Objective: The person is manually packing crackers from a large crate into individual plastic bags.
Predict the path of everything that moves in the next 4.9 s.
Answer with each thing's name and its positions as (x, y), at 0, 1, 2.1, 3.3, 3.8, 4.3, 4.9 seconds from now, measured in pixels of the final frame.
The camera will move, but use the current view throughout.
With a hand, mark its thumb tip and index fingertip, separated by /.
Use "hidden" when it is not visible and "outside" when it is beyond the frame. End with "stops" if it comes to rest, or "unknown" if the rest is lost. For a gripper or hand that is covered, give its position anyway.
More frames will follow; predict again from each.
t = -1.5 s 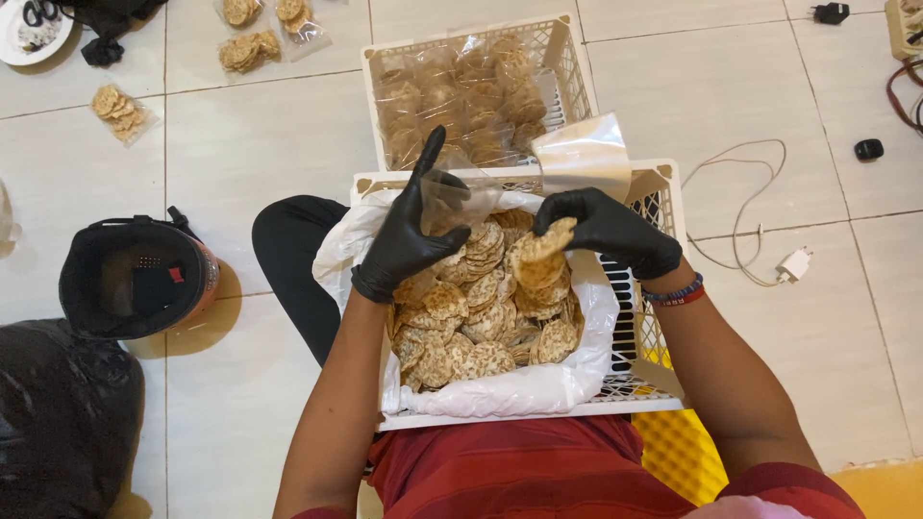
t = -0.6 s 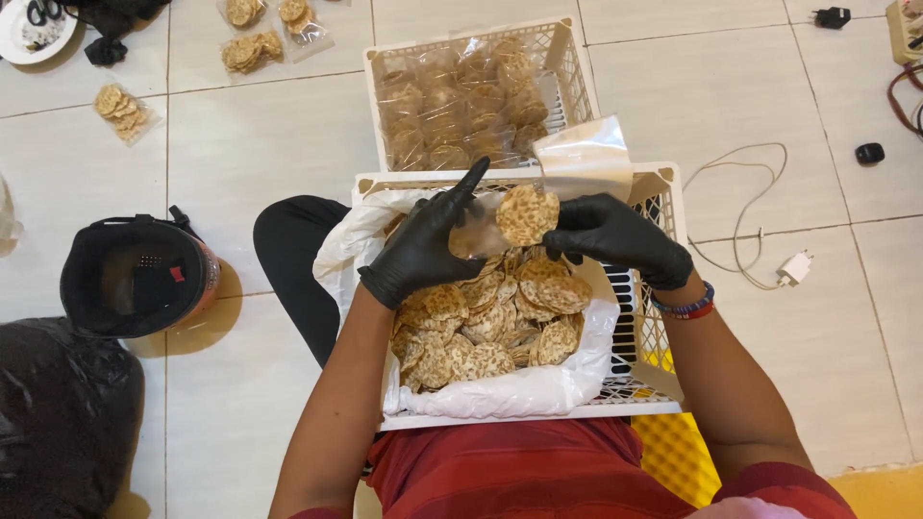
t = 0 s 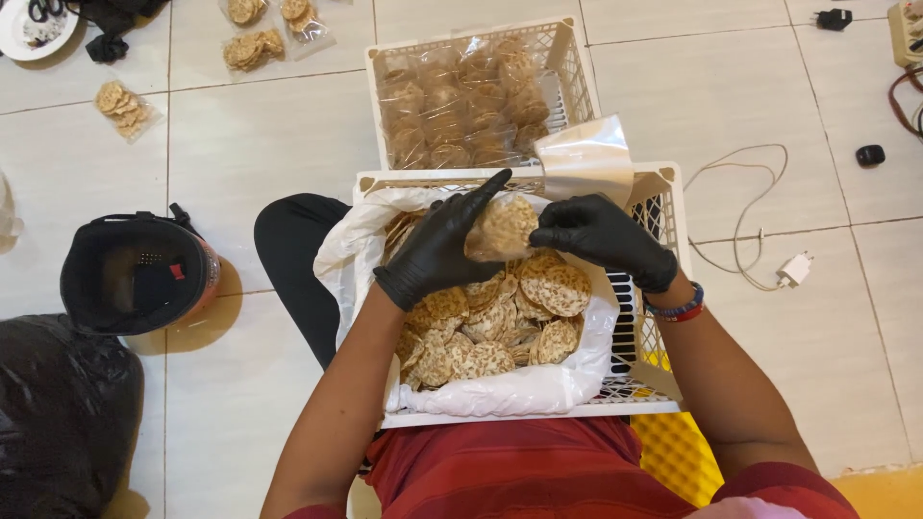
clear plastic bag: (508, 226) (501, 209) (458, 176) (481, 195) (487, 198) (487, 206) (458, 189)
round cracker: (508, 226) (486, 236) (458, 217) hidden hidden hidden hidden
round cracker: hidden hidden hidden (531, 259) (559, 214) (551, 210) (465, 232)
left hand: (501, 267)/(509, 166) (505, 278)/(487, 158) (479, 242)/(479, 190) (488, 242)/(470, 151) (486, 243)/(475, 144) (481, 253)/(468, 157) (481, 258)/(489, 185)
right hand: (528, 234)/(543, 243) (529, 207)/(539, 199) (554, 310)/(528, 275) (526, 258)/(512, 242) (584, 224)/(596, 195) (577, 223)/(587, 200) (524, 281)/(504, 261)

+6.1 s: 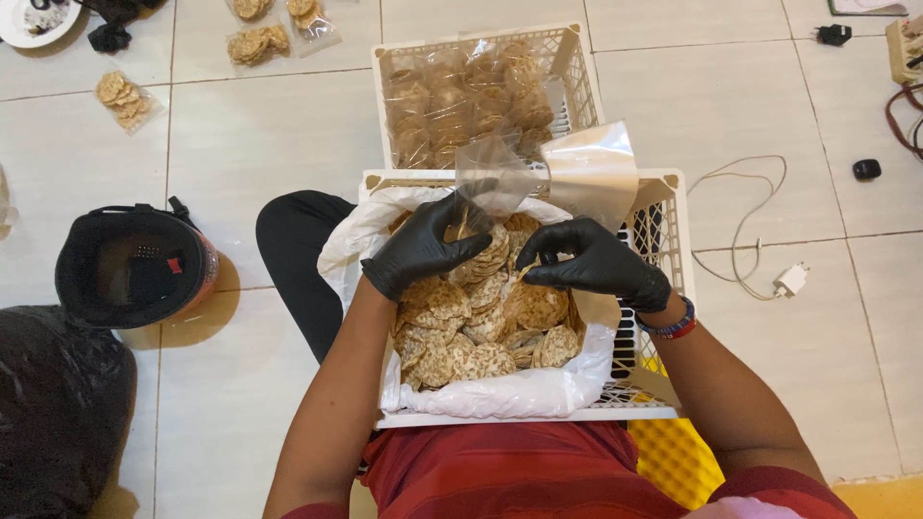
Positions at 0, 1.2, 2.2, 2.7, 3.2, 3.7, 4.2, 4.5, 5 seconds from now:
clear plastic bag: (487, 185) (498, 218) (501, 215) (511, 212) (522, 224) (522, 229) (515, 224) (489, 190) (489, 195)
round cracker: (526, 274) (567, 211) (566, 213) (551, 202) (508, 231) (504, 238) (493, 232) hidden hidden
left hand: (488, 238)/(491, 186) (506, 282)/(503, 187) (513, 278)/(512, 164) (512, 271)/(505, 160) (520, 272)/(517, 164) (516, 274)/(518, 181) (507, 265)/(503, 204) (504, 239)/(480, 172) (494, 240)/(490, 201)
right hand: (521, 277)/(519, 265) (589, 219)/(594, 230) (593, 214)/(602, 219) (576, 215)/(590, 191) (546, 234)/(545, 222) (540, 231)/(525, 222) (548, 225)/(549, 213) (555, 229)/(549, 216) (533, 299)/(532, 282)

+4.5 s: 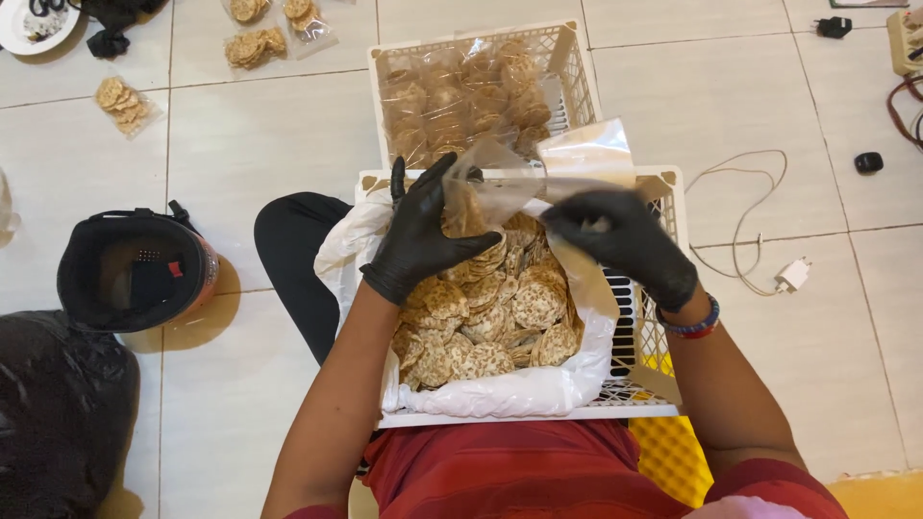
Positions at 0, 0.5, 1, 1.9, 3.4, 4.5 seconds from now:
clear plastic bag: (485, 190) (485, 195) (475, 194) (511, 225) (515, 218) (493, 193)
round cracker: hidden hidden (549, 212) (531, 223) (499, 230) hidden
left hand: (500, 239)/(475, 172) (491, 239)/(486, 201) (498, 252)/(477, 198) (507, 267)/(501, 177) (505, 270)/(498, 191) (503, 261)/(485, 207)
right hand: (551, 228)/(545, 216) (532, 298)/(530, 282) (572, 206)/(583, 193) (564, 219)/(573, 214) (532, 226)/(534, 218) (542, 283)/(541, 276)

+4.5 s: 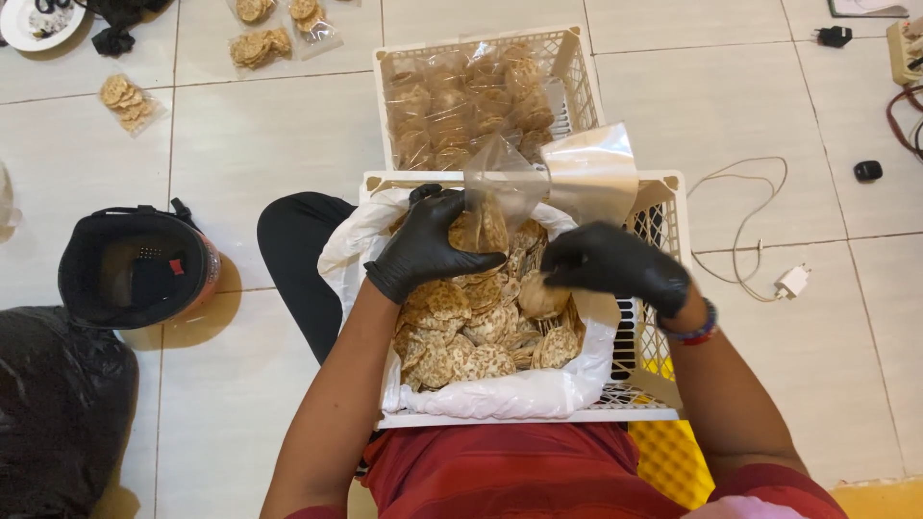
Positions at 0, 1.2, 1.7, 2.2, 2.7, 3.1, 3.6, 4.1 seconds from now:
clear plastic bag: (498, 195) (510, 224) (521, 232) (523, 222) (514, 225) (524, 223) (495, 186) (479, 183)
round cracker: (542, 294) (580, 214) (555, 218) (509, 226) (493, 233) (501, 234) hidden hidden
left hand: (507, 262)/(489, 208) (505, 273)/(491, 212) (509, 281)/(506, 213) (508, 270)/(499, 202) (505, 268)/(496, 201) (510, 274)/(509, 208) (513, 259)/(493, 189) (513, 253)/(488, 215)
right hand: (545, 285)/(544, 277) (593, 230)/(609, 235) (574, 227)/(580, 222) (564, 246)/(552, 220) (526, 282)/(520, 221) (549, 238)/(560, 230) (561, 208)/(561, 193) (547, 295)/(536, 269)

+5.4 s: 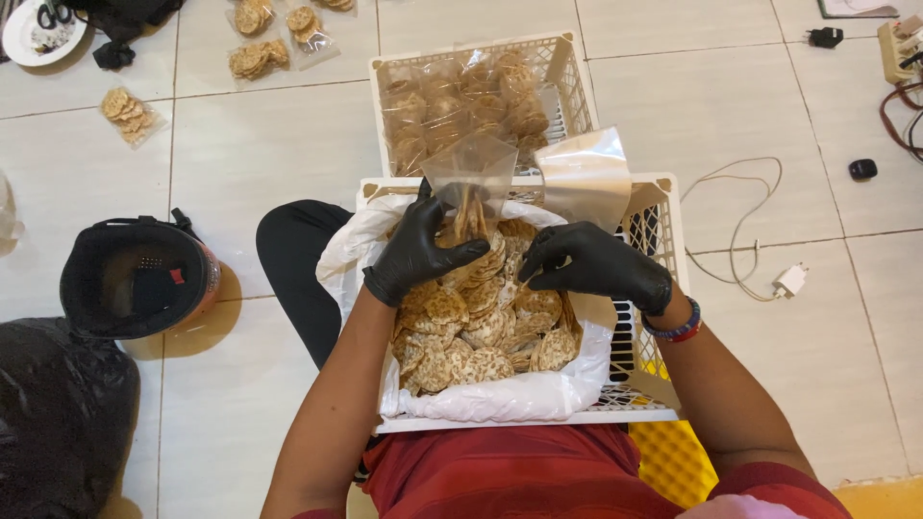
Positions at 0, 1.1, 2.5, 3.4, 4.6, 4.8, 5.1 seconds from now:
clear plastic bag: (472, 187) (480, 206) (519, 228) (521, 253) (507, 213) stops
round cracker: (542, 271) (588, 218) (516, 237) hidden hidden hidden hidden
left hand: (495, 245)/(482, 204) (492, 258)/(482, 194) (506, 280)/(508, 216) (521, 319)/(524, 223) (513, 263)/(490, 197) stops
right hand: (527, 289)/(520, 280) (605, 214)/(612, 195) (546, 238)/(550, 231) (543, 251)/(549, 242) (535, 284)/(530, 277) (530, 294)/(535, 283) (535, 303)/(530, 285)

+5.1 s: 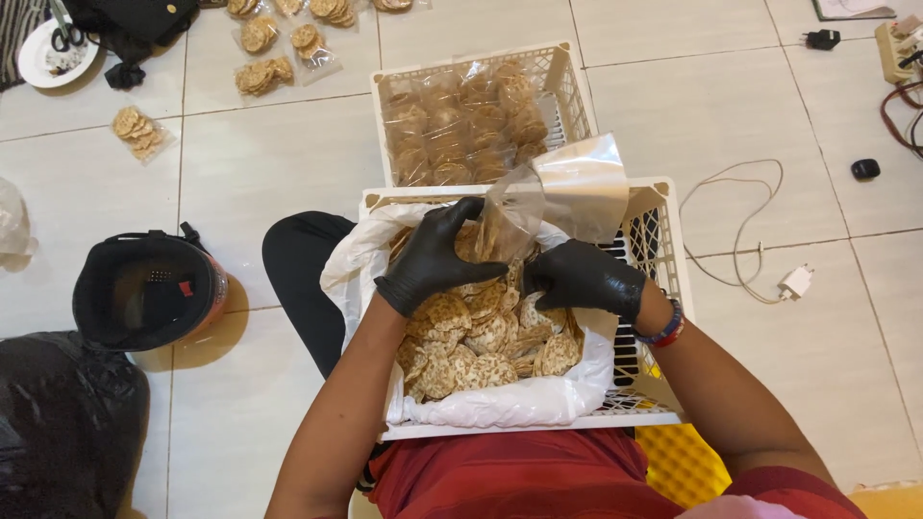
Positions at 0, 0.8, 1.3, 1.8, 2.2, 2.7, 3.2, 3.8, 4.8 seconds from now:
clear plastic bag: (509, 219) (496, 212) (493, 212) (494, 215) (494, 215) (513, 227) (533, 241) (531, 235) (525, 251)
round cracker: hidden (580, 193) (571, 184) (567, 189) (565, 188) (580, 220) (556, 238) (561, 224) (567, 239)
left hand: (508, 274)/(488, 211) (498, 258)/(481, 194) (498, 261)/(477, 200) (500, 263)/(479, 203) (500, 261)/(478, 200) (487, 268)/(485, 201) (515, 295)/(505, 233) (512, 294)/(499, 233) (512, 317)/(518, 248)
right hand: (536, 308)/(531, 291) (603, 187)/(619, 186) (586, 215)/(592, 228) (583, 224)/(581, 238) (585, 223)/(581, 235) (605, 205)/(626, 208) (580, 222)/(602, 225) (582, 211)/(606, 208) (582, 227)/(596, 219)

